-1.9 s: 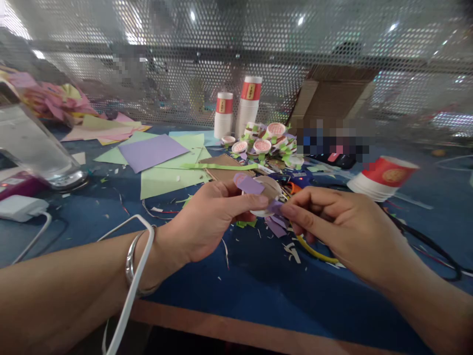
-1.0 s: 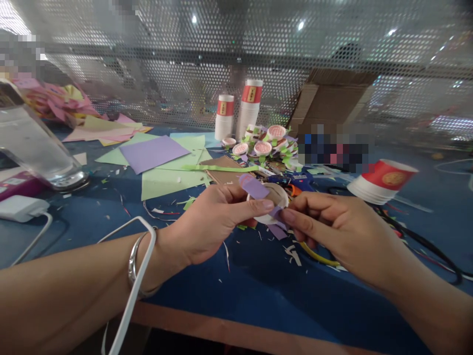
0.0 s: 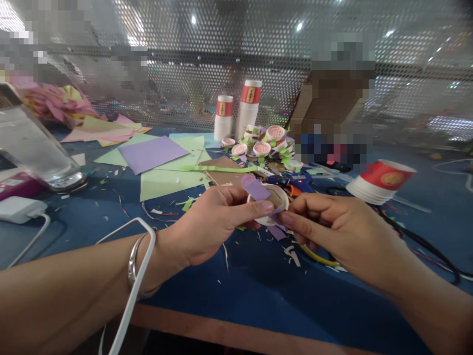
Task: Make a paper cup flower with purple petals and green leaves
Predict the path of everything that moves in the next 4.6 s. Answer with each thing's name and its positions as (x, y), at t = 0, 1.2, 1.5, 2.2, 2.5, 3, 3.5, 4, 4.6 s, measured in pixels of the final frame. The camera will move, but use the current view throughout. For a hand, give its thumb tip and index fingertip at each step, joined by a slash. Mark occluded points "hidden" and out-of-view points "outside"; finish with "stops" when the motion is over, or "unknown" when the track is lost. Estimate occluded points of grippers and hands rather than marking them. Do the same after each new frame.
paper cup base with purple paper petals: (268, 202) (218, 151) (218, 152) (218, 155) (217, 156) (219, 153) (228, 158) (232, 160) (240, 176)
white cut paper cup bottom: hidden (225, 195) (225, 195) (225, 196) (228, 186) (222, 192) (224, 206) (221, 214) (251, 187)
left hand: (280, 201)/(283, 208) (225, 147)/(222, 156) (223, 150)/(222, 156) (221, 154)/(225, 156) (219, 155)/(221, 158) (221, 148)/(220, 155) (234, 154)/(230, 167) (239, 158)/(237, 166) (252, 181)/(250, 187)
right hand: (274, 214)/(289, 236) (270, 214)/(268, 219) (250, 203)/(252, 206) (237, 193)/(239, 197) (240, 180)/(243, 185) (234, 185)/(245, 192) (226, 206)/(235, 194) (222, 220)/(228, 202) (246, 205)/(263, 178)

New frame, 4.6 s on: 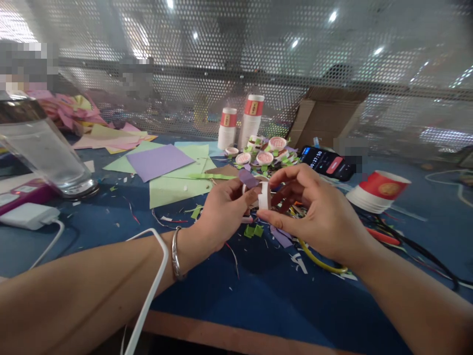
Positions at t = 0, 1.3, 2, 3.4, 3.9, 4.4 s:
paper cup base with purple paper petals: (249, 185) (257, 190) (261, 188) (256, 192) stops
white cut paper cup bottom: (264, 197) (270, 195) (273, 194) (267, 195) (267, 197) (265, 199)
left hand: (260, 190)/(258, 196) (264, 200)/(263, 207) (266, 200)/(270, 203) (259, 203)/(255, 209) (259, 205)/(259, 208) (269, 192)/(263, 204)
right hand: (256, 213)/(272, 188) (264, 210)/(269, 186) (264, 206)/(271, 186) (264, 208)/(264, 188) (262, 209)/(266, 191) (261, 210)/(260, 194)

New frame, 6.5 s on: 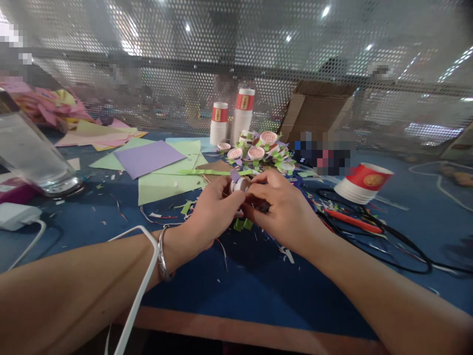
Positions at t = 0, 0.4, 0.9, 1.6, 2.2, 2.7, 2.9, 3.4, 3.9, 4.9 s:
paper cup base with purple paper petals: (236, 185) (239, 184) (240, 184) (243, 184) (245, 186) (243, 187) (244, 187) (243, 188) (245, 191) (252, 183)
white cut paper cup bottom: (243, 187) (244, 186) (244, 187) (247, 185) (248, 189) (245, 192) (246, 192) (246, 191) (248, 193) (259, 184)
left hand: (245, 195)/(245, 193) (250, 186)/(247, 191) (249, 183)/(246, 193) (256, 193)/(256, 195) (252, 188)/(251, 198) (247, 189)/(246, 203) (246, 191)/(246, 203) (244, 200)/(244, 201) (246, 207)/(247, 200) (257, 194)/(251, 178)
right hand: (244, 205)/(244, 207) (250, 200)/(249, 204) (254, 198)/(253, 204) (256, 196)/(256, 204) (254, 201)/(257, 210) (249, 206)/(257, 215) (252, 206)/(257, 214) (245, 211)/(255, 218) (249, 212)/(254, 219) (255, 194)/(267, 210)

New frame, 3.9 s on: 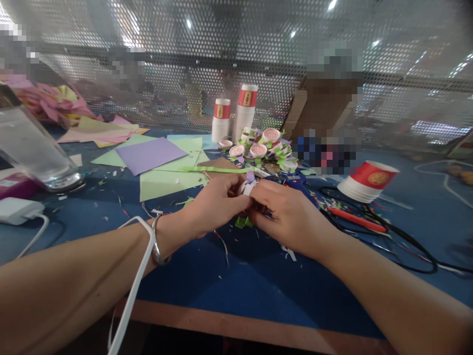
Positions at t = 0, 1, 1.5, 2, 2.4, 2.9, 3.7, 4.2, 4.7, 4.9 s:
paper cup base with purple paper petals: (248, 187) (254, 179) (255, 179) (254, 186) stops
white cut paper cup bottom: (251, 190) (262, 181) (264, 180) (262, 187) (263, 186) (262, 187) (260, 188) (258, 188) stops
left hand: (248, 204)/(249, 197) (260, 191)/(254, 174) (265, 191)/(256, 173) (265, 209)/(262, 179) (268, 213)/(263, 180) (268, 210)/(264, 179) (259, 205)/(263, 202) (257, 204)/(259, 202) (256, 206)/(260, 203) (258, 208)/(265, 187)
right hand: (251, 209)/(256, 216) (258, 191)/(270, 206) (261, 185)/(276, 202) (260, 192)/(272, 207) (261, 194)/(275, 206) (261, 195)/(276, 207) (259, 194)/(263, 205) (255, 194)/(262, 207) (253, 191)/(258, 205) (253, 191)/(258, 204)

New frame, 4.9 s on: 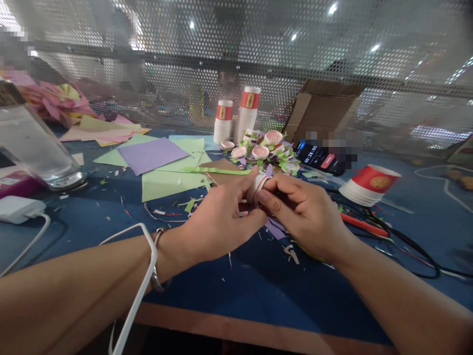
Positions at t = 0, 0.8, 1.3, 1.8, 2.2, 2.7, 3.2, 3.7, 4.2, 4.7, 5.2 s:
paper cup base with purple paper petals: (256, 188) (256, 181) (257, 186) (261, 192) (261, 191) (259, 194) (253, 188) (254, 185) (256, 183) (260, 175) (260, 174)
white cut paper cup bottom: (261, 189) (259, 187) (257, 191) (261, 197) (261, 196) (259, 199) (254, 191) (257, 188) (259, 186) (267, 178) (267, 177)
left hand: (262, 210)/(269, 190) (263, 190)/(264, 182) (266, 185)/(264, 187) (268, 194)/(265, 186) (267, 193)/(265, 187) (267, 190)/(267, 193) (256, 184)/(261, 185) (260, 182)/(269, 180) (261, 178)/(271, 172) (257, 174)/(261, 160) (265, 181)/(272, 154)
right hand: (258, 193)/(262, 206) (263, 179)/(271, 188) (268, 175)/(272, 183) (274, 174)/(276, 184) (272, 175)/(273, 185) (269, 177)/(269, 184) (249, 201)/(255, 177) (261, 199)/(255, 175) (259, 197)/(254, 170) (261, 192)/(267, 163) (265, 192)/(268, 163)

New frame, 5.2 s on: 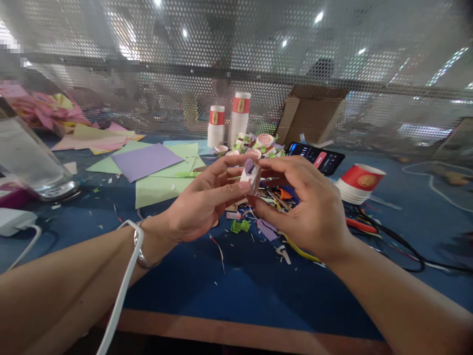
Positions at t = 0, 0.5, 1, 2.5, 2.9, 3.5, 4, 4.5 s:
paper cup base with purple paper petals: (248, 177) (251, 175) (250, 176) (244, 191) (247, 195) (252, 205) (249, 202) (233, 181)
white cut paper cup bottom: (254, 180) (257, 178) (256, 179) (247, 197) (250, 201) (253, 212) (250, 208) (235, 181)
left hand: (252, 184)/(258, 158) (249, 183)/(257, 155) (251, 183)/(257, 161) (260, 203)/(263, 196) (263, 208)/(270, 193) (264, 209)/(250, 227) (257, 199)/(255, 214) (236, 179)/(241, 179)
right hand: (254, 195)/(255, 167) (258, 192)/(253, 164) (257, 193)/(256, 167) (261, 190)/(252, 182) (264, 188)/(261, 194) (265, 187)/(265, 193) (261, 187)/(259, 194) (252, 191)/(253, 197)

